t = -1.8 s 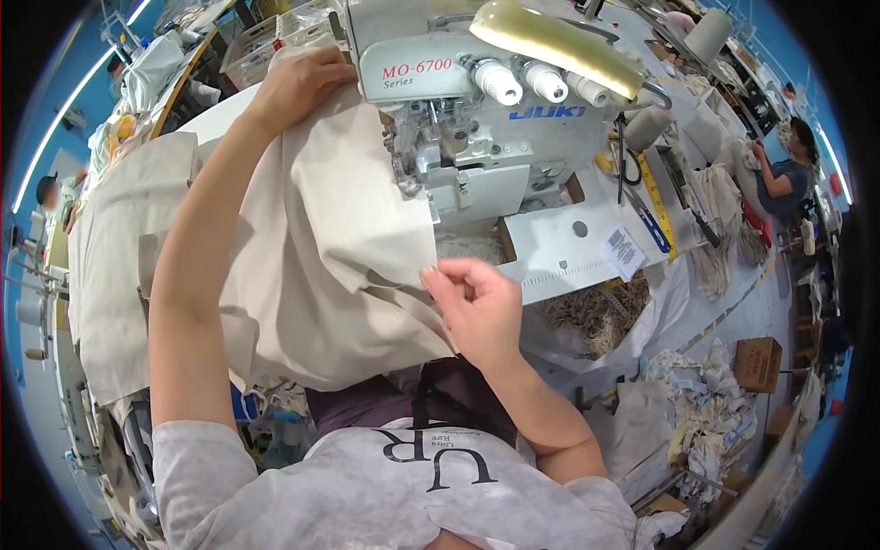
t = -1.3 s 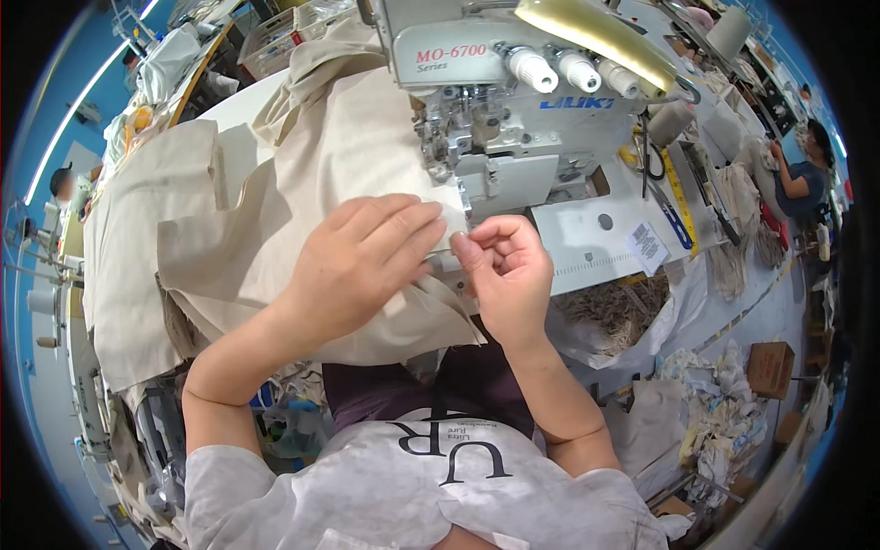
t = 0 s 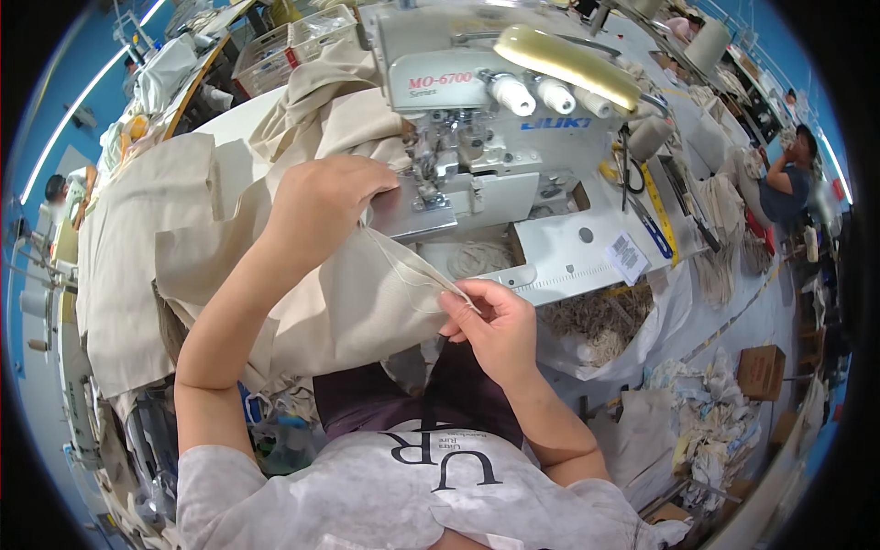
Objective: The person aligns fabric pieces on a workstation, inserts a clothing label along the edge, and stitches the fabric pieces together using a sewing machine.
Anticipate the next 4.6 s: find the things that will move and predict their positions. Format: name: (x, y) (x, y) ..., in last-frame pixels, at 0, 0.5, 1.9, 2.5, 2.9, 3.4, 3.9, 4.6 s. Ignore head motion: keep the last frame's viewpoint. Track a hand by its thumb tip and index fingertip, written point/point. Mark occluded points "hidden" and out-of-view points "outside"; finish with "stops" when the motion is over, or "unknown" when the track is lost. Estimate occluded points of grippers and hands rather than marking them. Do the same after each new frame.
beige fabric garment pieces: (330, 254) (330, 259) (285, 245) (314, 242) (317, 232) (315, 237) (341, 265) (348, 268)
left hand: (371, 188)/(386, 182) (280, 272)/(263, 245) (424, 284)/(425, 267) (417, 256)/(408, 248) (408, 249)/(414, 238) (414, 242)/(411, 235) (415, 206)/(406, 195) (397, 200)/(396, 190)
right hand: (446, 299)/(446, 290) (480, 284)/(475, 273) (435, 296)/(453, 254) (422, 291)/(424, 279) (428, 276)/(437, 269) (414, 320)/(428, 295) (415, 367)/(419, 357) (430, 372)/(429, 376)

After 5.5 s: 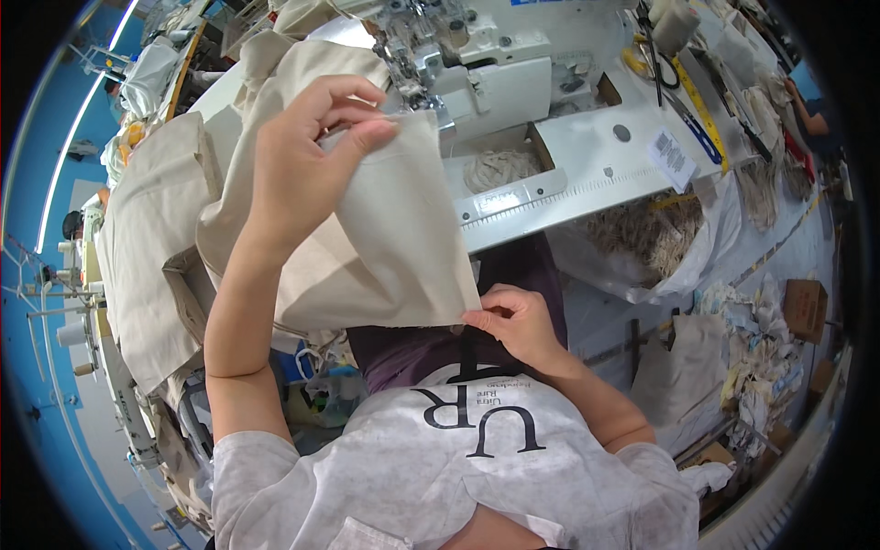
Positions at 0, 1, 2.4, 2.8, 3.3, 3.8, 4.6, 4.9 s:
beige fabric garment pieces: (351, 199) (337, 203) (336, 177) (329, 174) (355, 154) (341, 160) (335, 159) (331, 159)
left hand: (385, 123)/(381, 110) (390, 126)/(391, 119) (369, 68)/(376, 64) (364, 69)/(372, 66) (414, 220)/(449, 204) (418, 221)/(461, 199) (400, 226)/(417, 221) (405, 223)/(424, 219)
right hand: (463, 317)/(472, 312) (479, 319)/(485, 318) (478, 279)/(477, 271) (476, 282)/(478, 272) (464, 311)/(471, 299) (460, 312)/(468, 301) (463, 310)/(470, 299) (462, 308)/(471, 291)

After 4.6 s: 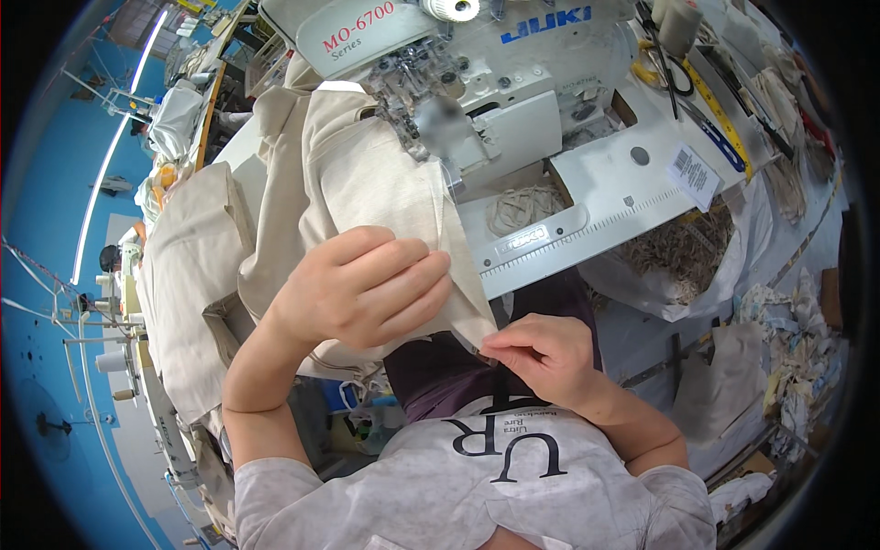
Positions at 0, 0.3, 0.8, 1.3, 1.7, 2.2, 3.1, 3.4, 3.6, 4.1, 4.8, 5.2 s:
beige fabric garment pieces: (351, 220) (348, 220) (362, 237) (369, 234) (360, 229) (341, 221) (363, 211) (359, 233) stops
left hand: (418, 282)/(433, 276) (422, 279)/(440, 274) (384, 179)/(389, 150) (378, 153)/(380, 132) (387, 204)/(394, 182) (413, 261)/(426, 245) (441, 293)/(472, 276) (549, 329)/(577, 317) (645, 271)/(679, 248) (676, 202)/(690, 163) stops
right hand: (488, 354)/(494, 344) (487, 352)/(495, 336) (491, 334)/(496, 311) (501, 306)/(504, 286) (493, 304)/(498, 290) (467, 323)/(492, 313) (527, 286)/(538, 265) (696, 215)/(717, 193) (699, 207)/(715, 182) (699, 206)/(702, 201) (697, 206)/(704, 184) (703, 202)/(704, 192)

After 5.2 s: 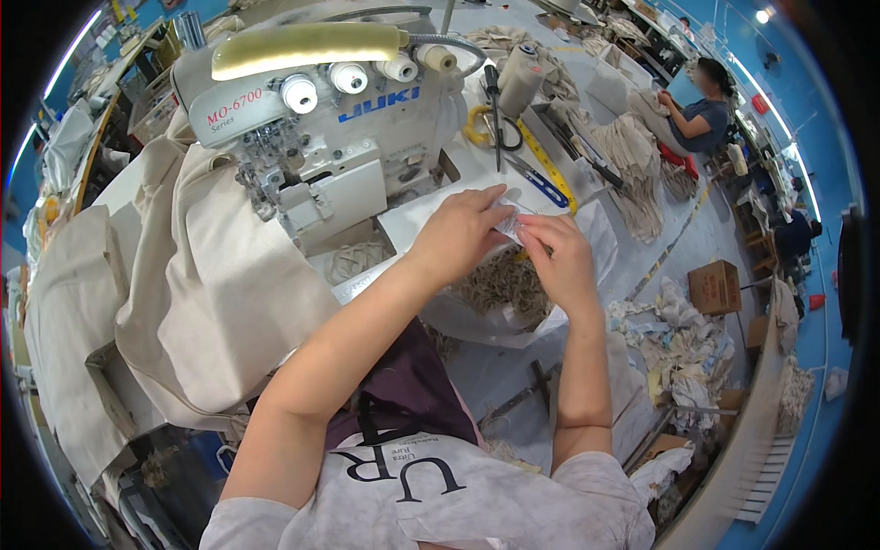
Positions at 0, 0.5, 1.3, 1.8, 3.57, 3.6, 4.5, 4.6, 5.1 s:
white printed clothing label: (510, 224) (508, 224) (516, 224) (516, 224) (525, 226) (525, 226) (351, 376) (308, 389) (255, 396)
left hand: (499, 241)/(509, 210) (506, 241)/(511, 211) (502, 236)/(511, 209) (507, 239)/(511, 207) (511, 239)/(510, 203) (511, 239)/(510, 202) (332, 385)/(349, 373) (295, 399)/(304, 387) (256, 399)/(249, 388)
right hand: (523, 238)/(524, 230) (528, 239)/(526, 230) (526, 237)/(522, 226) (525, 235)/(522, 226) (555, 222)/(546, 219) (557, 221)/(548, 218) (383, 362)/(384, 332) (360, 332)/(372, 286) (333, 308)/(343, 305)

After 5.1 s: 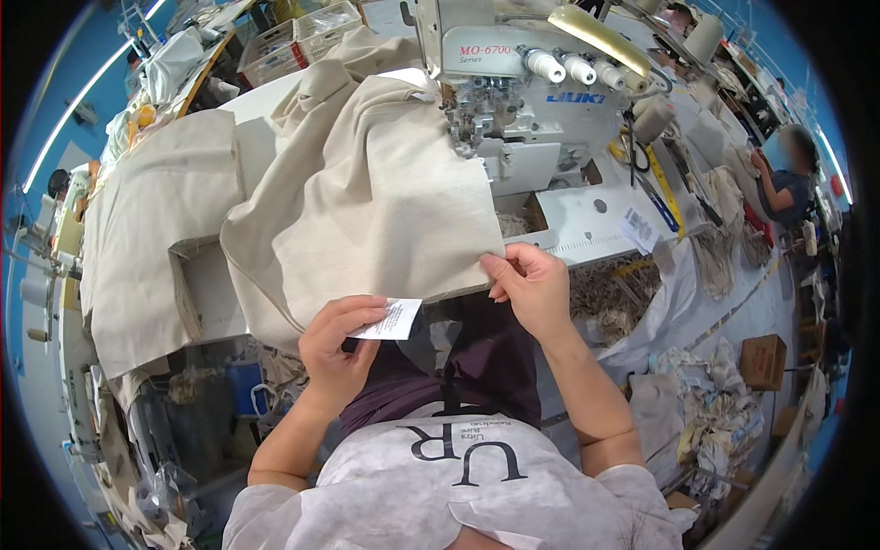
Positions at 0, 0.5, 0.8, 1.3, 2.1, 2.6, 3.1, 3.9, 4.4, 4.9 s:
beige fabric garment pieces: (364, 213) (363, 209) (349, 205) (351, 191) (358, 194) (354, 192) (357, 191) (355, 189) (360, 193) (373, 185)
white printed clothing label: (389, 319) (416, 273) (434, 244) (462, 197) (465, 188) (462, 182) (465, 178) (459, 177) (451, 186) (451, 186)
left hand: (376, 327)/(380, 311) (470, 323)/(495, 302) (452, 221)/(462, 193) (426, 228)/(456, 196) (448, 217)/(458, 184) (446, 207)/(458, 180) (449, 206)/(462, 180) (443, 205)/(453, 176) (384, 224)/(377, 206) (447, 250)/(479, 230)
right hand: (482, 259)/(486, 261) (473, 236)/(478, 204) (458, 125)/(449, 108) (480, 211)/(492, 183) (474, 226)/(485, 188) (474, 223)/(482, 183) (473, 198)/(475, 169) (469, 199)/(468, 176) stops

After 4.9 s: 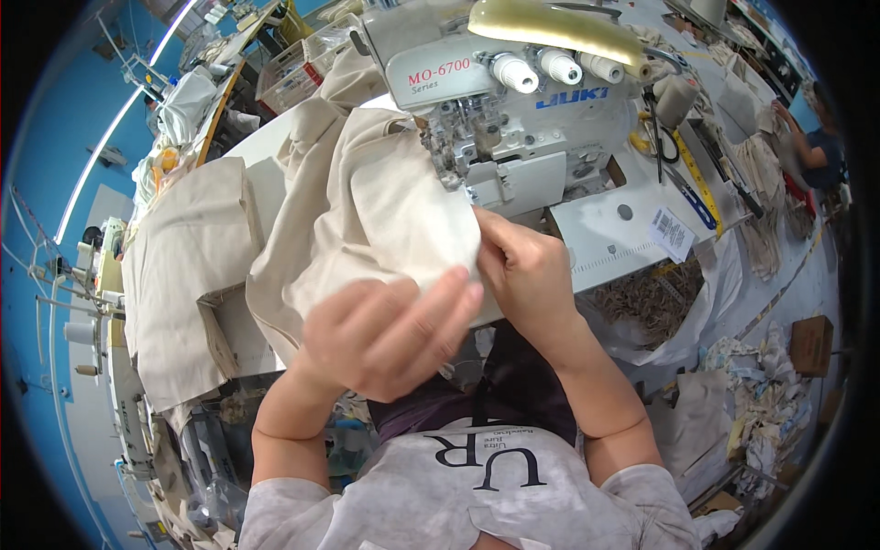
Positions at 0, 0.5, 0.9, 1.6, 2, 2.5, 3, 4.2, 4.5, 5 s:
beige fabric garment pieces: (364, 234) (358, 234) (369, 239) (376, 242) (375, 240) (378, 245) (371, 232) (351, 213) (352, 216) (350, 222)
left hand: (434, 307)/(464, 286) (390, 234)/(422, 217) (438, 242)/(446, 220) (417, 247)/(440, 223) (415, 245)/(440, 222) (408, 244)/(440, 221) (391, 198)/(424, 181) (412, 265)/(442, 233) (409, 265)/(444, 230) (400, 199)/(413, 172)
right hand: (467, 234)/(465, 211) (465, 234)/(463, 209) (475, 237)/(471, 213) (497, 282)/(490, 285) (481, 315)/(484, 315) (490, 325)/(487, 318) (486, 282)/(484, 274) (479, 231)/(475, 219) (481, 231)/(476, 219) (471, 296)/(486, 260)

